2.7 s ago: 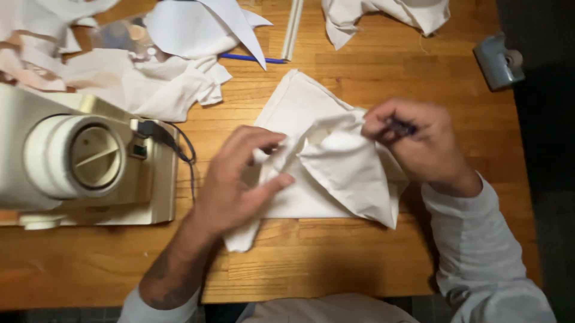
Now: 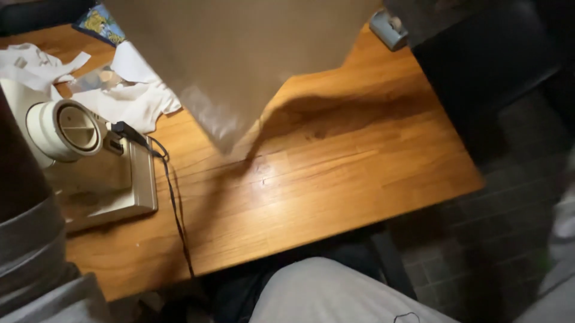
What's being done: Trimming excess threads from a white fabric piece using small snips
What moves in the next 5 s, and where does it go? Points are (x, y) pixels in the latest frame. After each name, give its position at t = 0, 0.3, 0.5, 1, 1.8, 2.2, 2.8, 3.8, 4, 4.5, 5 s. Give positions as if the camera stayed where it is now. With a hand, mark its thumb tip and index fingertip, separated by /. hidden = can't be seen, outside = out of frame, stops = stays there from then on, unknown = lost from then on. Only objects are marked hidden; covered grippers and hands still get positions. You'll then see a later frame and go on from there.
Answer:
white sewn fabric piece: hidden (291, 49) (261, 159) (251, 170) (252, 171) (251, 164) (249, 154) (243, 114) (245, 113) (244, 124) (242, 124)
purple-blue thread snips: hidden hidden hidden (336, 124) (318, 88) (312, 100) (302, 119) (308, 108) (323, 83) (296, 79) (291, 86)

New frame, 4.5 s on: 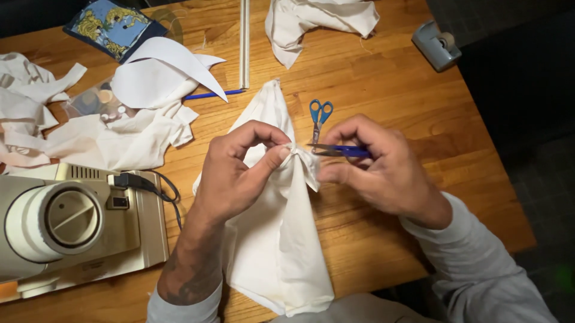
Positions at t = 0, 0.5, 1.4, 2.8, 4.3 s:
white sewn fabric piece: (274, 206) (272, 212) (264, 218) (272, 219) (286, 221)
purple-blue thread snips: (340, 151) (333, 157) (328, 175) (321, 177) (372, 153)
left hand: (288, 147)/(285, 146) (286, 161)/(289, 161) (286, 171)/(291, 165) (295, 170)/(282, 158) (311, 183)/(299, 171)
right hand: (319, 174)/(323, 147) (337, 165)/(323, 169) (321, 181)/(328, 196) (302, 188)/(296, 162) (334, 163)/(334, 160)

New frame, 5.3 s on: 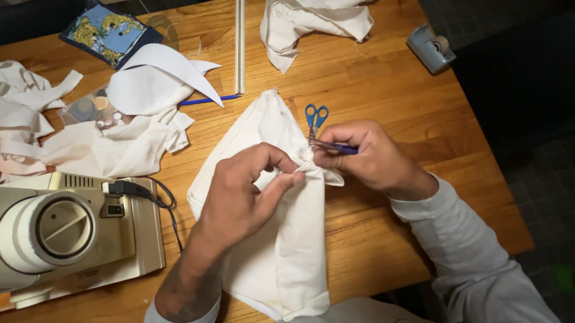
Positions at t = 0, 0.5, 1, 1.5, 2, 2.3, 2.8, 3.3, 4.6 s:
white sewn fabric piece: (279, 211) (281, 215) (276, 208) (276, 212) (279, 214) (278, 215) (283, 221) (290, 184) (291, 213)
purple-blue thread snips: (335, 147) (345, 148) (349, 140) (346, 179) (349, 145) (331, 170) (343, 153) (339, 147) (342, 261)
left hand: (301, 175)/(290, 174) (288, 189)/(283, 190) (248, 161)/(251, 172) (265, 182)/(265, 187) (290, 188)/(290, 187) (284, 188)/(281, 187) (293, 194)/(281, 195) (314, 190)/(302, 193) (307, 266)/(300, 261)
right hand: (314, 162)/(325, 164) (327, 155)/(324, 154) (326, 150)/(341, 156) (334, 177)/(338, 179) (323, 158)/(328, 154) (329, 173)/(313, 165) (333, 147)/(329, 145) (316, 147)/(331, 166) (319, 268)/(317, 261)

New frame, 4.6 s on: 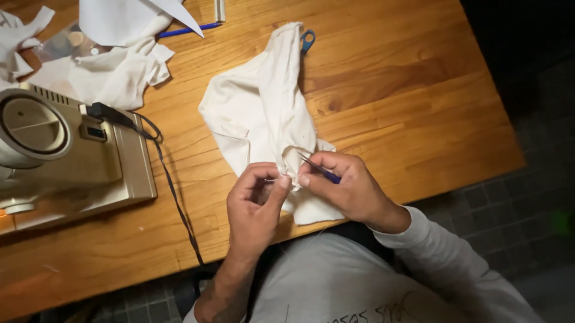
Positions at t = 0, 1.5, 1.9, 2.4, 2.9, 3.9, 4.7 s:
white sewn fabric piece: (270, 126) (274, 153) (274, 152) (276, 142) stops
purple-blue thread snips: (322, 170) (330, 151) (321, 146) (331, 138) (312, 220) (297, 198) (304, 202)
left hand: (288, 178)/(281, 175) (269, 177)/(270, 174) (286, 183)/(275, 163) (285, 181)/(283, 187) (278, 178)/(280, 178) (275, 183)/(278, 184) (280, 187)/(281, 187)
right hand: (299, 177)/(298, 173) (318, 171)/(332, 175) (314, 164)/(340, 179) (322, 154)/(342, 169) (323, 213)/(332, 239) (302, 206)/(317, 225) (301, 207)/(312, 219)

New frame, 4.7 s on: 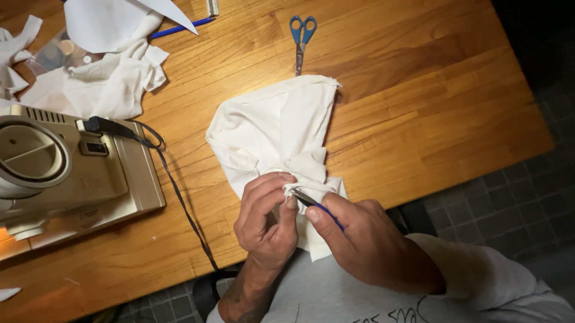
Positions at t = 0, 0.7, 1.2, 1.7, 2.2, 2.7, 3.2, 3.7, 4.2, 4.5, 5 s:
purple-blue thread snips: (316, 206) (317, 205) (324, 181) (330, 155) (304, 199) (304, 197) (304, 195) (307, 194) stops
left hand: (290, 198)/(291, 196) (288, 195)/(290, 192) (276, 190)/(280, 189) (285, 189)/(288, 190) (281, 190)/(284, 190) (280, 193)/(283, 193) (282, 193)/(283, 193) (283, 193)/(283, 192) (283, 191)/(284, 191) (286, 193)/(287, 192) (294, 195)/(294, 195)
right hand: (313, 213)/(326, 223) (311, 210)/(328, 220) (299, 195)/(309, 168) (310, 172)/(309, 166) (311, 205)/(334, 231) (310, 203)/(331, 232) (309, 203)/(331, 228) (314, 201)/(337, 226) (314, 202)/(335, 226) (314, 200)/(334, 224) (315, 197)/(339, 225)

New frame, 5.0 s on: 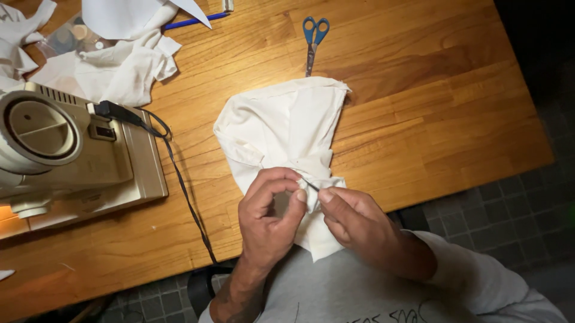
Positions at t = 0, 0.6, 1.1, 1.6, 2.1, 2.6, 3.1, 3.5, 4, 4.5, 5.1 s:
white sewn fabric piece: (286, 151) (288, 152) (288, 152) (279, 156) (261, 170) (266, 169) (263, 170) (262, 170) (263, 172) (260, 180) (263, 194)
purple-blue thread snips: (316, 189) (339, 177) (343, 173) (322, 181) (310, 203) (294, 210) (295, 209) (299, 207) (301, 182) (311, 184) (322, 146)
left hand: (301, 189)/(301, 188) (299, 188)/(297, 190) (303, 187)/(301, 187) (294, 196)/(293, 187) (248, 197)/(253, 199) (262, 202)/(259, 205) (267, 201)/(261, 200) (268, 202)/(262, 201) (272, 203)/(265, 194) (258, 195)/(265, 192) (255, 177)/(260, 171)
right hand: (321, 193)/(342, 221) (312, 183)/(314, 182) (314, 178)/(319, 174) (303, 185)/(296, 185) (308, 217)/(304, 197) (291, 220)/(300, 218) (291, 216)/(302, 222) (293, 212)/(305, 223) (281, 194)/(280, 184) (305, 188)/(290, 176) (301, 164)/(303, 167)

